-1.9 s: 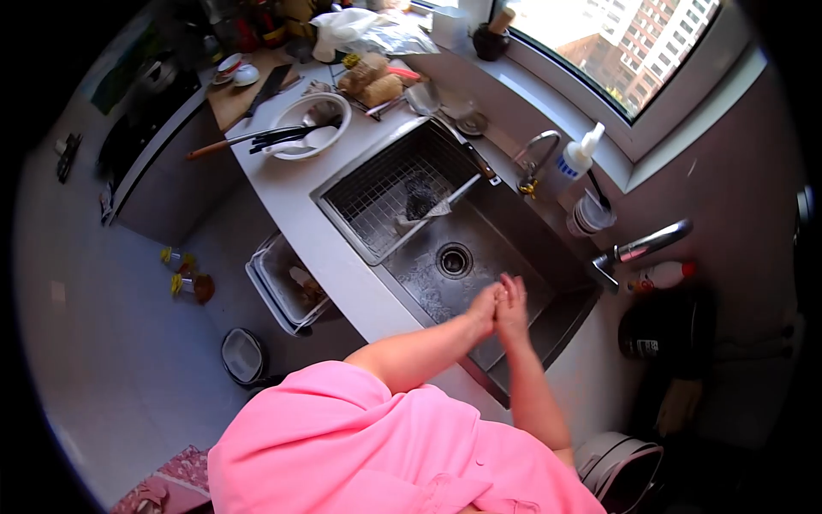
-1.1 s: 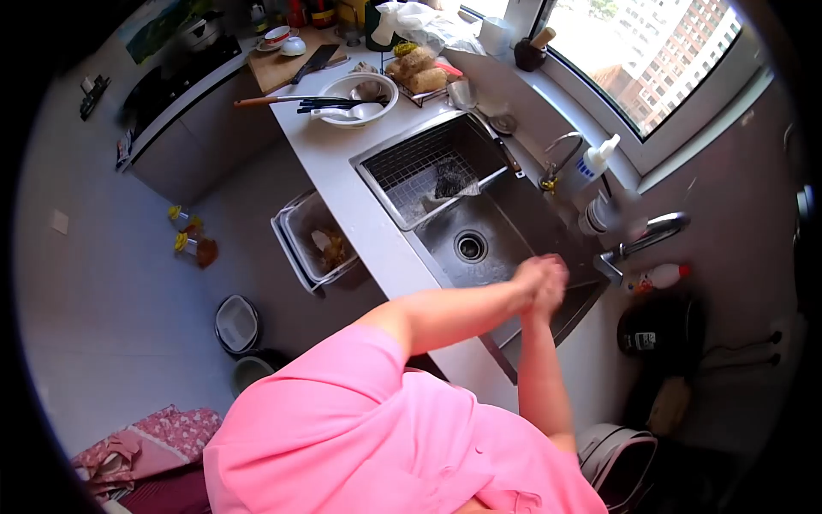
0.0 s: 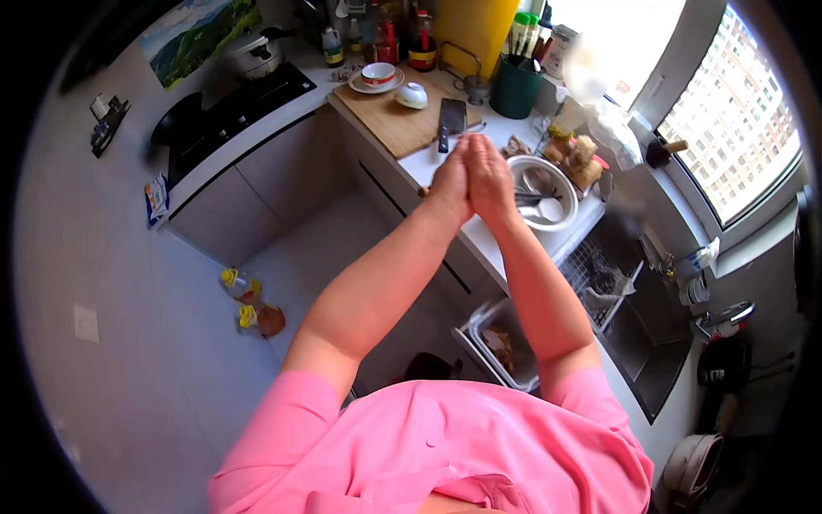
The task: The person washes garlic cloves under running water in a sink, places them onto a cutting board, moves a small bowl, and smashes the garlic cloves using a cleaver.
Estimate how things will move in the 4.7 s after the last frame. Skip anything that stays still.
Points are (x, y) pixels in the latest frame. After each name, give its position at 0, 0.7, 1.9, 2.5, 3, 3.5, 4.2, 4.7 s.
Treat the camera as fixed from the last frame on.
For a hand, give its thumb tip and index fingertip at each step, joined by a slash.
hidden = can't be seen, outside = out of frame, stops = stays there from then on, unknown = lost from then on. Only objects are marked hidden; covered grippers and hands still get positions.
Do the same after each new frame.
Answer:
cleaver with black handle: (451, 121) (451, 121) (451, 121) (451, 121) (451, 121) (454, 121) (423, 122) (423, 118)
small white bowl with yellow patterned rim: (411, 95) (411, 95) (411, 95) (417, 90) (425, 84) stops
left hand: (463, 135)/(481, 142) (385, 107)/(395, 109) (384, 95)/(388, 97) (406, 87)/(409, 94) (410, 83)/(414, 88) (424, 113)/(430, 110) (428, 110)/(428, 109) (424, 114)/(425, 114)
right hand: (475, 139)/(466, 141) (398, 102)/(391, 105) (406, 92)/(429, 86) (411, 84)/(431, 83) (424, 74)/(444, 74) (438, 124)/(452, 117) (416, 114)/(421, 126) (417, 112)/(420, 125)

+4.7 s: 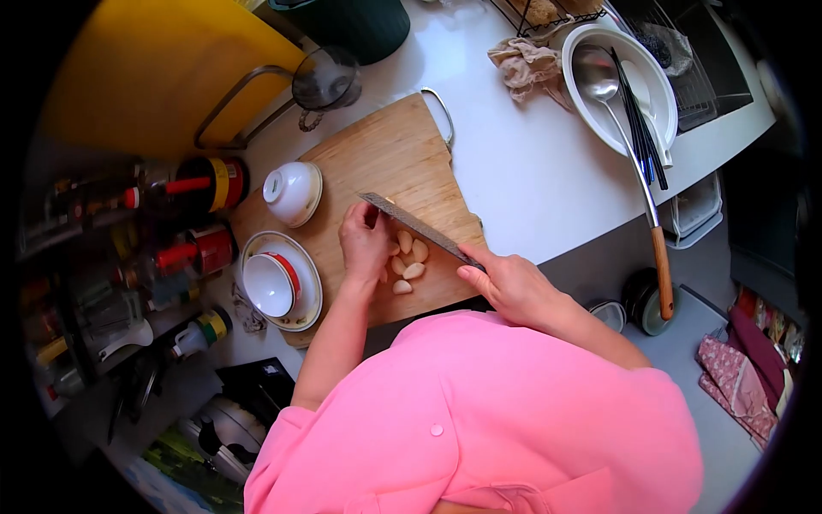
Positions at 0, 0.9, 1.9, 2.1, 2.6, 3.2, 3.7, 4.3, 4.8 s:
cleaver with black handle: (417, 227) (421, 193) (434, 221) (435, 238) (443, 241) (433, 216) (431, 226) (419, 240) (435, 231)
plump garlic clove: hidden (379, 216) (358, 206) stops
left hand: (384, 212)/(382, 210) (378, 224)/(375, 214) (408, 239)/(399, 233) (407, 235)/(401, 232) (405, 232)/(401, 228) (396, 225)/(393, 220) (366, 221)/(373, 221) (368, 213)/(380, 216) (362, 223)/(376, 224)
right hand: (466, 271)/(469, 252) (455, 234)/(458, 223) (485, 270)/(489, 243) (487, 281)/(488, 264) (491, 279)/(492, 269) (476, 259)/(473, 250) (481, 274)/(482, 252) (476, 289)/(479, 249) (485, 278)/(490, 240)

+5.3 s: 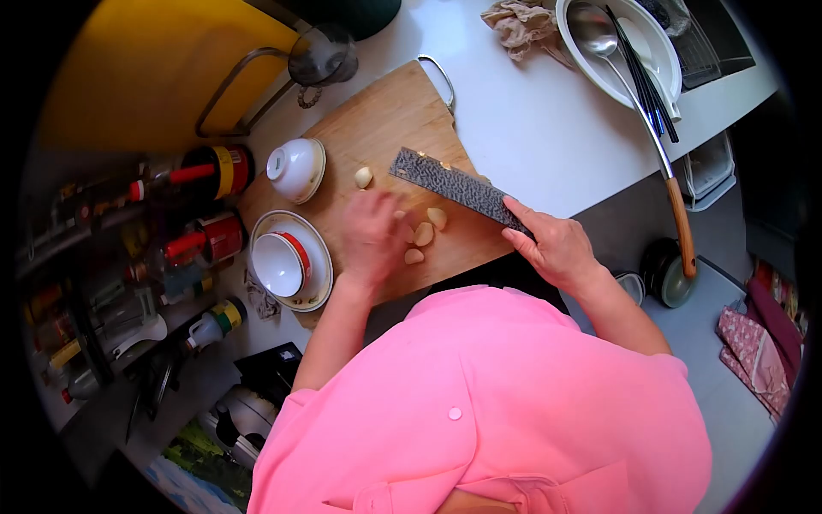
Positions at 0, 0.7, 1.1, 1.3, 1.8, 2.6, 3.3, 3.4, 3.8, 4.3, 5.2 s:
cleaver with black handle: (453, 186) (451, 217) (453, 206) (442, 198) (447, 196) (440, 214) (442, 215) (439, 213) (434, 208) (433, 198) (436, 202)
left hand: (408, 213)/(401, 197) (407, 199)/(404, 191) (412, 197)/(402, 191) (412, 198)/(402, 191) (396, 201)/(388, 188) (405, 201)/(397, 191) (403, 202)/(400, 192) (401, 202)/(399, 190) (404, 203)/(401, 191) (410, 202)/(403, 194) (369, 217)/(360, 212)
right hand: (508, 236)/(512, 202) (502, 261)/(506, 240) (505, 244)/(504, 240) (491, 232)/(491, 233) (492, 234)/(492, 226) (493, 258)/(497, 237) (497, 259)/(503, 243) (494, 257)/(501, 241) (481, 252)/(492, 234) (480, 239)/(482, 234) (486, 251)/(493, 225)

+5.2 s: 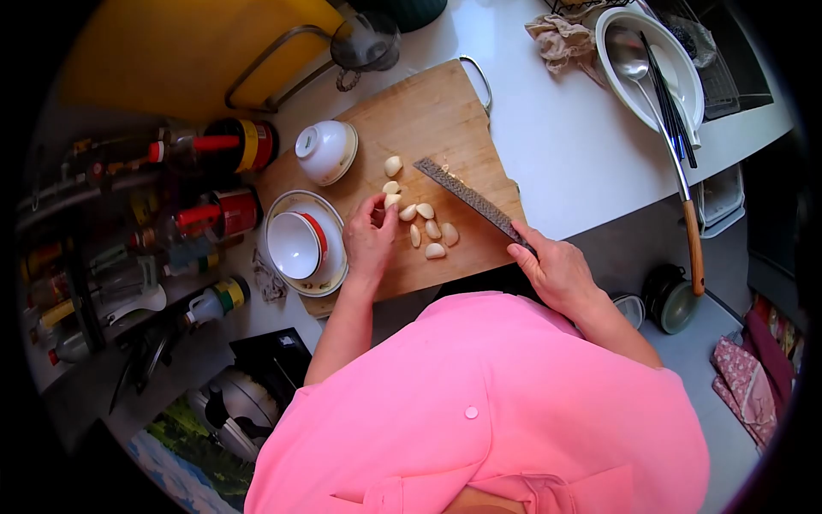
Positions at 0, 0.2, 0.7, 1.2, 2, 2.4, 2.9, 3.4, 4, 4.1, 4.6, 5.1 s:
cleaver with black handle: (469, 198) (471, 211) (518, 275) (738, 352) (770, 253) hidden (626, 231) (473, 282) (451, 236) (444, 222) (430, 172) (426, 137)
handful of peeled garlic cloves: (429, 230) (429, 230) (429, 230) (429, 230) (429, 230) (429, 230) (429, 230) (429, 230) (414, 201) (416, 195) (408, 155) (407, 148)
slender garlic clove: (415, 235) (415, 235) (415, 235) (415, 235) (415, 235) (415, 235) (415, 235) (405, 227) (392, 231) (393, 218) (382, 165) (371, 158)
left hand: (396, 207)/(387, 201) (394, 208)/(382, 199) (375, 304)/(419, 250) (759, 375)/(742, 323) (794, 220)/(778, 204) (763, 175)/(726, 129) (429, 271)/(404, 254) (409, 235)/(398, 229) (384, 234)/(387, 228) (384, 224)/(384, 219) (382, 174)/(382, 166) (388, 165)/(365, 148)
right hand: (514, 250)/(520, 227) (515, 263)/(524, 224) (553, 312)/(571, 272) (698, 369)/(736, 360) (753, 272)/(760, 257) unknown

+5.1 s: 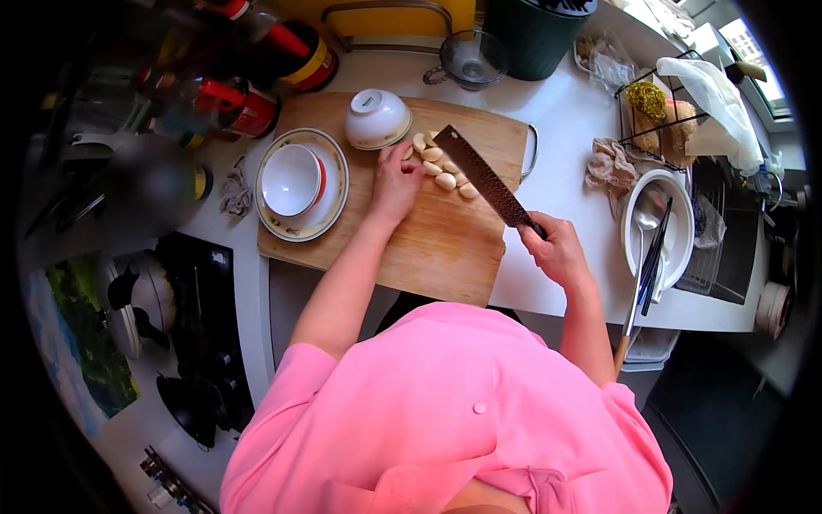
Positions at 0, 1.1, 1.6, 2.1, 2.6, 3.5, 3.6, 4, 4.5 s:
cleaver with black handle: (483, 177) (493, 170) (478, 170) (484, 177) (493, 172) (509, 152) (510, 154) (512, 175) (512, 175)
patterned plate with red and white bowl: (301, 184) (267, 196) (232, 205) (230, 195) (228, 180) (228, 183) (228, 183) (228, 183) hidden
left hand: (421, 168)/(412, 142) (261, 233)/(268, 226) (234, 240)/(238, 234) (239, 227)/(243, 219) (239, 208)/(247, 202) (282, 232)/(287, 227) (312, 234)/(317, 229) (438, 309)/(441, 308) (553, 405)/(550, 403)
right hand: (522, 229)/(518, 226) (497, 227)/(495, 226) (478, 231)/(477, 228) (481, 239)/(480, 235) (493, 235)/(500, 227) (499, 212)/(518, 188) (498, 216)/(519, 191) (521, 354)/(534, 345) (552, 432)/(552, 427)

